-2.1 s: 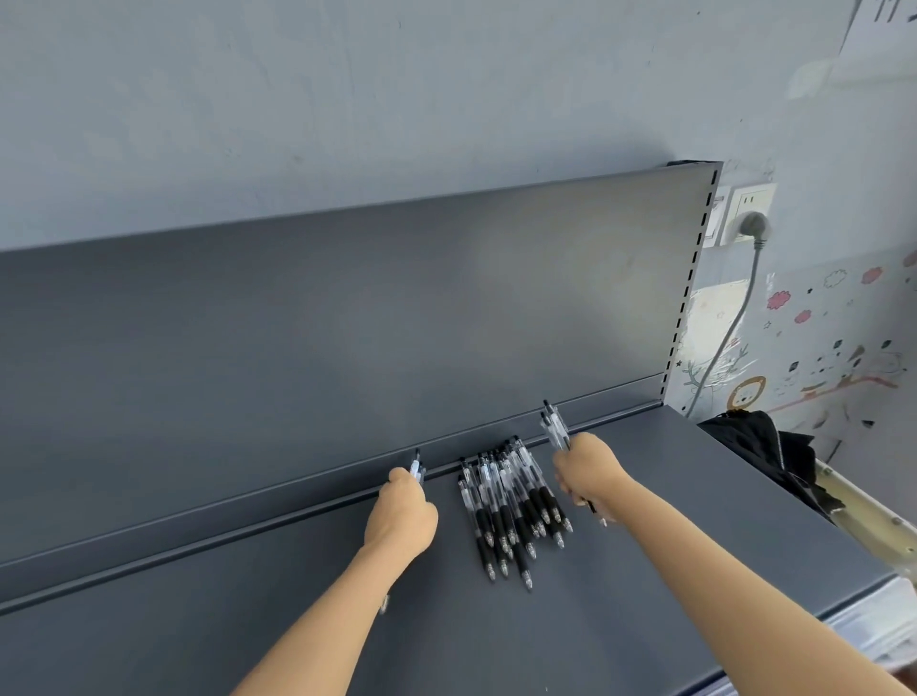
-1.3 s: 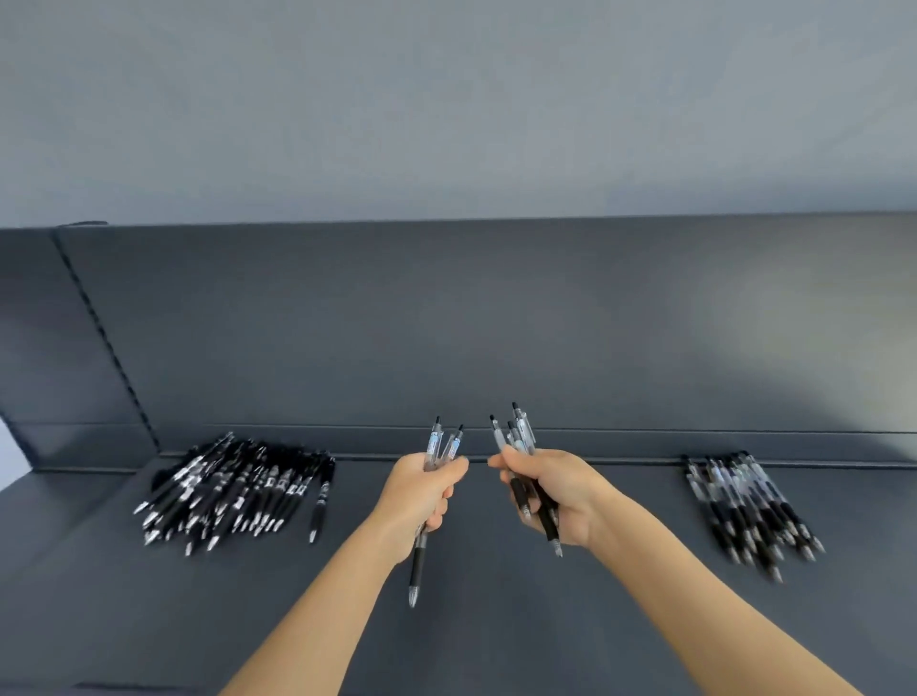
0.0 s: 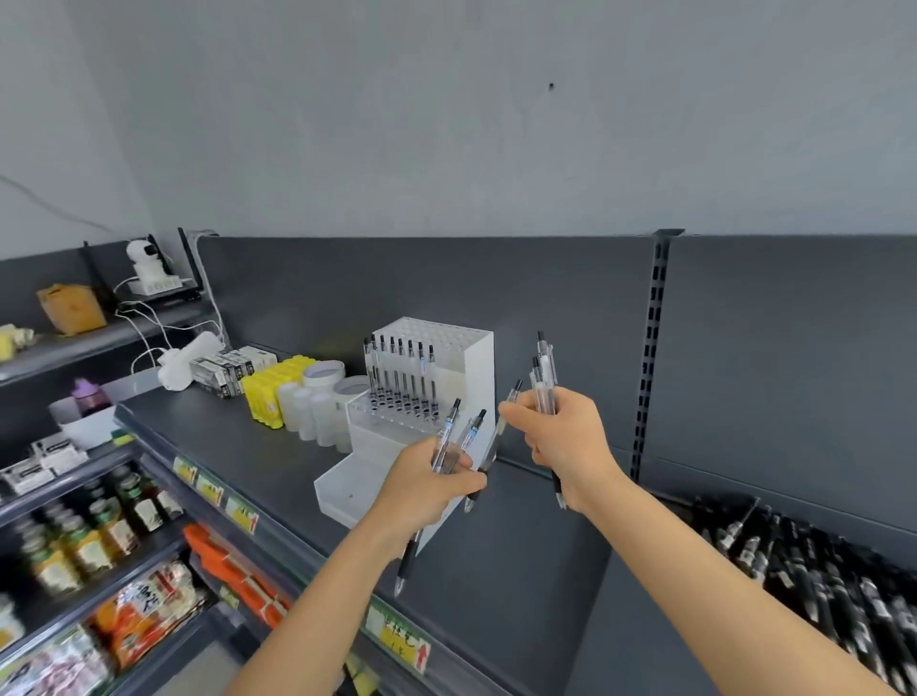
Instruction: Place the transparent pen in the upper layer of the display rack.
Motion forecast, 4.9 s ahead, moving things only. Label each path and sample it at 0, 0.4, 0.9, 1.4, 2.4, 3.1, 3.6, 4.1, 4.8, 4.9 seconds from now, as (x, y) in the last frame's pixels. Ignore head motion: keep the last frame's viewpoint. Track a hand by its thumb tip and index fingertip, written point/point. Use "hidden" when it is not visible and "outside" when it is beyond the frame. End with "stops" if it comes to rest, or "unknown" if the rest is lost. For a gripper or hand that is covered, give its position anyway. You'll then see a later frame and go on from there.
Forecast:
bunch of transparent pens: (434, 481) (381, 427) (365, 405) (369, 402) (372, 391) (363, 395) (336, 395) (324, 404) (326, 389) (331, 386)
bunch of transparent pens: (545, 409) (488, 338) (456, 343) (461, 353) (468, 340) (437, 363) (396, 349) (379, 332) (382, 343) (383, 343)
left hand: (480, 477)/(465, 465) (394, 398)/(400, 406) (379, 384)/(382, 397) (380, 381)/(387, 396) (390, 371)/(390, 385) (390, 386)/(387, 398) (359, 395)/(355, 403) (332, 385)/(345, 383) (355, 370)/(358, 377) (362, 372)/(361, 378)
right hand: (504, 406)/(516, 415) (464, 349)/(477, 363) (448, 357)/(449, 365) (440, 365)/(446, 374) (448, 356)/(455, 358) (437, 341)/(417, 354) (376, 351)/(377, 367) (381, 340)/(377, 353) (374, 334)/(360, 346) (375, 331)/(361, 346)

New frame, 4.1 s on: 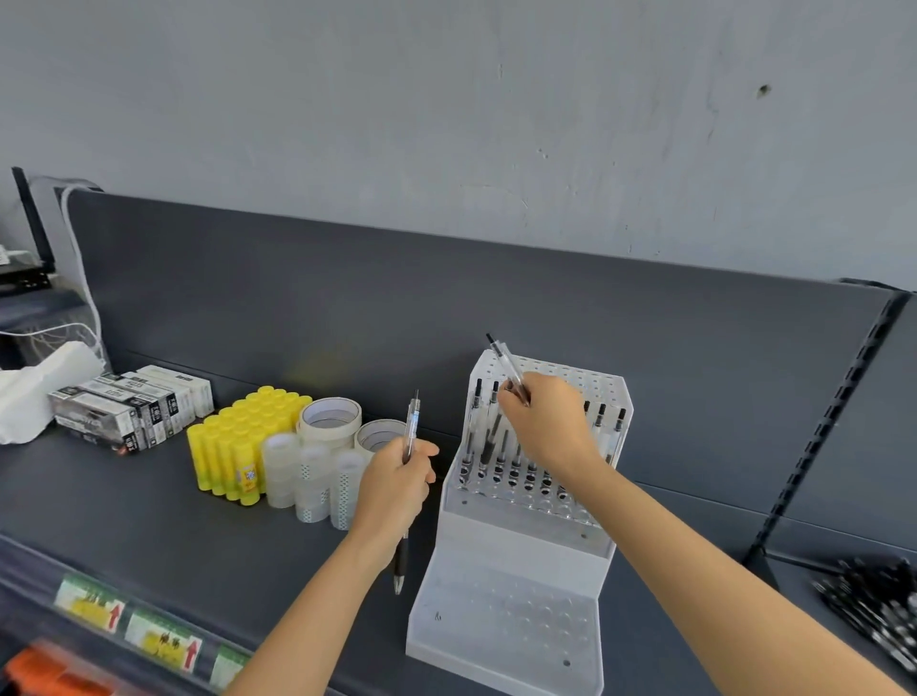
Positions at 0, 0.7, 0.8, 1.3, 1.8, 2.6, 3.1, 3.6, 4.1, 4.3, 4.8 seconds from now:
bunch of transparent pens: (407, 485) (445, 472) (461, 468) (444, 473) (428, 465) (474, 454) (444, 443) (445, 442) (461, 450) (482, 449) (554, 429)
bunch of transparent pens: (514, 380) (542, 401) (543, 401) (519, 409) (506, 440) hidden hidden hidden hidden hidden hidden
transparent pen with black grip: hidden hidden hidden hidden (436, 502) (483, 505) (537, 426) (533, 422) (523, 439) hidden hidden
left hand: (417, 454)/(436, 449) (494, 440)/(500, 451) (513, 446)/(516, 455) (483, 443)/(486, 453) (447, 441)/(458, 433) (508, 453)/(514, 454) (462, 425)/(469, 452) (452, 443)/(454, 459) (462, 465)/(469, 456) (475, 468)/(478, 455) (523, 469)/(519, 438)
right hand: (510, 390)/(522, 413) (524, 386)/(499, 404) (528, 382)/(498, 403) (539, 387)/(531, 395) (518, 422)/(507, 434) (516, 437)/(511, 450) (568, 377)/(561, 390) (553, 373)/(549, 387) (532, 404)/(539, 419) (540, 408)/(538, 407) (565, 393)/(567, 391)

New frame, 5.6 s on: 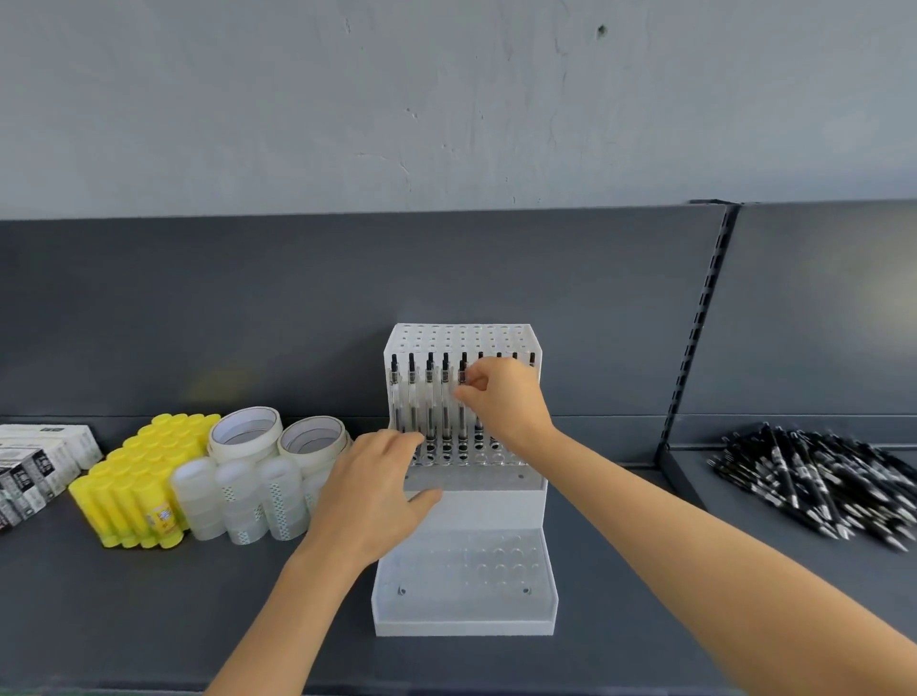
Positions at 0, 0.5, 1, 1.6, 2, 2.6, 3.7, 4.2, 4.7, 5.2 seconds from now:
left hand: (443, 476)/(426, 421) (613, 496)/(597, 429) outside outside outside outside outside outside outside outside
right hand: (461, 384)/(465, 388) (664, 464)/(668, 421) outside outside outside outside outside outside outside outside

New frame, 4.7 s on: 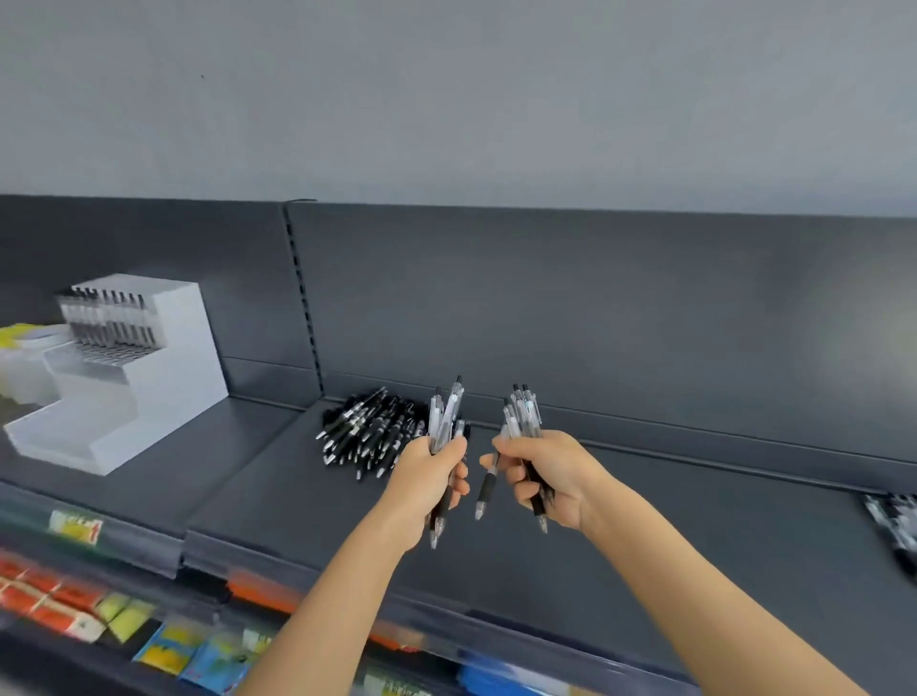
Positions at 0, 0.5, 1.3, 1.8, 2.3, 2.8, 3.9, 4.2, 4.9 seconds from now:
bunch of transparent pens: (444, 452) (236, 468) (79, 398) (22, 370) (13, 356) (30, 341) (38, 332) (47, 333) (69, 342)
bunch of transparent pens: (524, 452) (311, 444) (176, 337) (115, 290) (110, 287) (111, 298) (105, 296) (117, 294) (122, 318)
left hand: (463, 439)/(462, 455) (261, 451)/(256, 471) (96, 382)/(92, 394) (42, 364)/(34, 370) (34, 345)/(28, 361) (42, 337)/(44, 347) (53, 330)/(41, 341) (58, 339)/(54, 346) (82, 352)/(82, 349)
right hand: (497, 451)/(503, 451) (282, 450)/(283, 451) (155, 351)/(158, 353) (101, 304)/(98, 310) (98, 299)/(105, 309) (98, 309)/(103, 316) (104, 309)/(95, 316) (103, 301)/(111, 321) (108, 316)/(108, 330)

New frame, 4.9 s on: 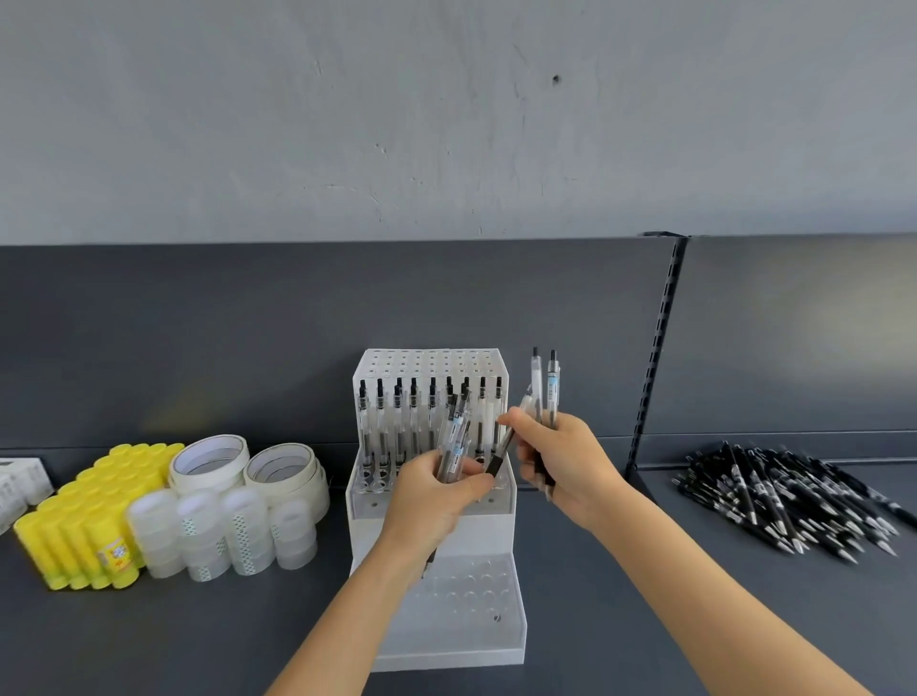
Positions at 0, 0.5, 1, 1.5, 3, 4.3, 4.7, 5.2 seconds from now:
bunch of transparent pens: (449, 466) (416, 463) (412, 463) (464, 464) (361, 464) (291, 505) (289, 510) (310, 492)
bunch of transparent pens: (542, 416) (505, 386) (500, 413) (527, 428) (496, 398) (364, 439) (366, 444) hidden
transparent pen with black grip: hidden hidden hidden hidden hidden (308, 479) (316, 490) (371, 454)
left hand: (490, 478)/(480, 474) (437, 468)/(438, 480) (433, 472)/(434, 484) (500, 466)/(491, 474) (380, 446)/(378, 468) (307, 485)/(312, 488) (309, 485)/(315, 487) (335, 471)/(343, 473)
right hand: (508, 415)/(506, 437) (498, 398)/(514, 418) (477, 429)/(499, 434) (499, 412)/(483, 427) (490, 390)/(493, 413) (372, 433)/(363, 441) (364, 446)/(373, 457) (381, 427)/(382, 445)

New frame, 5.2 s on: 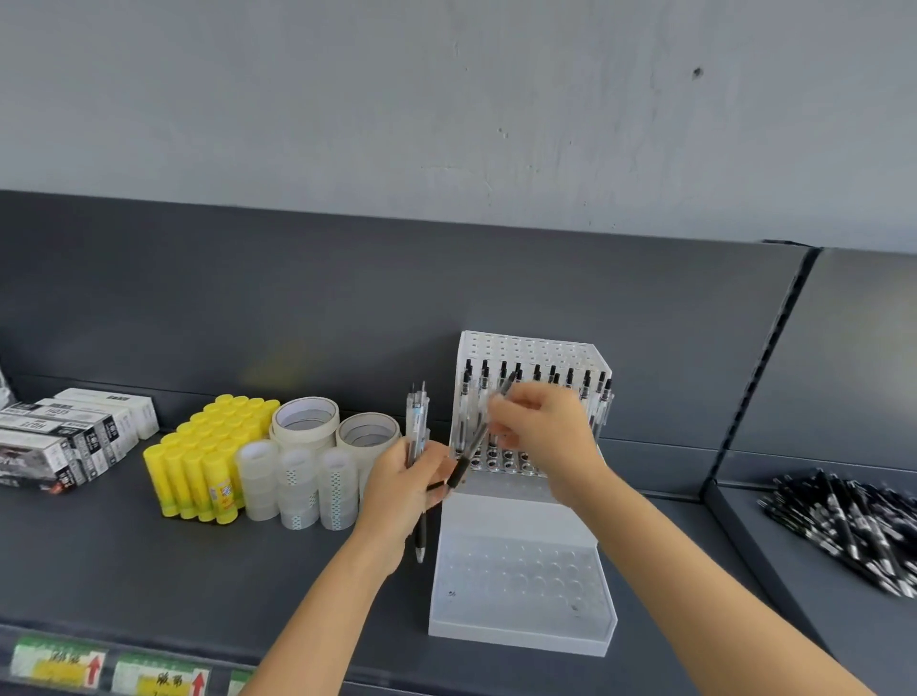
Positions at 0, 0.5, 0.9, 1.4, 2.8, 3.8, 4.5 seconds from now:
bunch of transparent pens: (417, 459) (406, 465) (402, 469) (434, 446) (490, 448) (470, 434) (519, 425)
transparent pen with black grip: (481, 431) (489, 412) (482, 420) hidden hidden hidden hidden
left hand: (442, 442)/(447, 446) (435, 450)/(435, 455) (429, 456)/(433, 453) (460, 440)/(462, 447) (497, 435)/(516, 440) (472, 445)/(476, 430) (521, 447)/(523, 434)
right hand: (493, 406)/(493, 424) (499, 387)/(499, 386) (487, 400)/(489, 403) (496, 411)/(503, 433) (509, 414)/(516, 402) (518, 400)/(518, 395) (520, 413)/(524, 399)

